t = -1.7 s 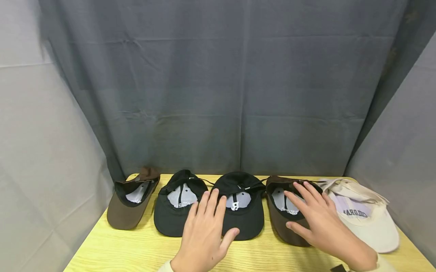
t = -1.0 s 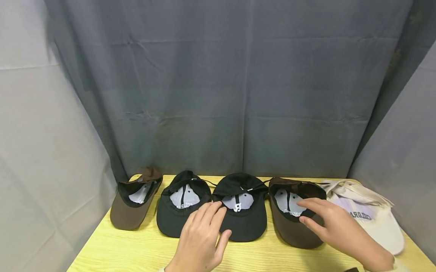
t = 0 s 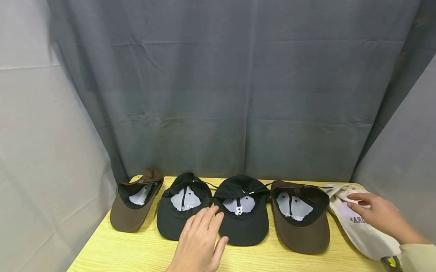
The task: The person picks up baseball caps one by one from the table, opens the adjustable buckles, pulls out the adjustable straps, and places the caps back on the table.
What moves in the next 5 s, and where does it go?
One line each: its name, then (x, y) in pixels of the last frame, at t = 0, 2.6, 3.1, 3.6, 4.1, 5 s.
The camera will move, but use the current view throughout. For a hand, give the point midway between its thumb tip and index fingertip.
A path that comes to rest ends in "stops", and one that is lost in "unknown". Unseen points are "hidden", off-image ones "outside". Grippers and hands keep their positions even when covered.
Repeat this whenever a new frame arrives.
cream baseball cap with COLORADO lettering: (361, 221) hidden hidden (360, 216) (369, 219) (365, 196)
left hand: (230, 224) (215, 235) (215, 232) (215, 232) (216, 234) (217, 238)

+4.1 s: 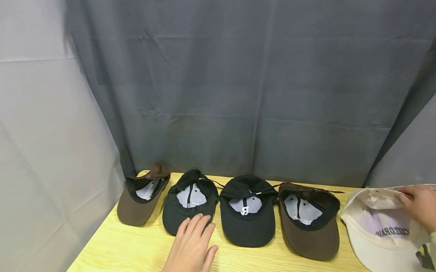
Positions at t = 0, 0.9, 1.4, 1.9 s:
cream baseball cap with COLORADO lettering: (385, 227) (384, 200) (334, 209) hidden
right hand: (400, 191) (404, 154) (349, 167) unknown

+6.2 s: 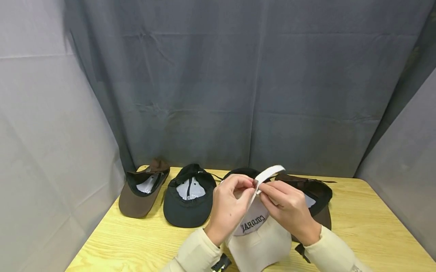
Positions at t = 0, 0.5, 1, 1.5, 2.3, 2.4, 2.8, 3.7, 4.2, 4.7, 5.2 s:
right hand: (264, 188) (269, 187) (269, 187) (269, 187) (273, 188) stops

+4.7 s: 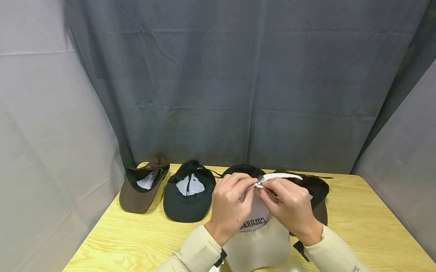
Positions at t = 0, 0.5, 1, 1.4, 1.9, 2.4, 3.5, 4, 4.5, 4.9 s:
cream baseball cap with COLORADO lettering: (257, 225) (257, 226) (257, 226) (257, 227) (258, 229) (259, 230) (259, 232) (258, 232) (259, 235) (259, 236)

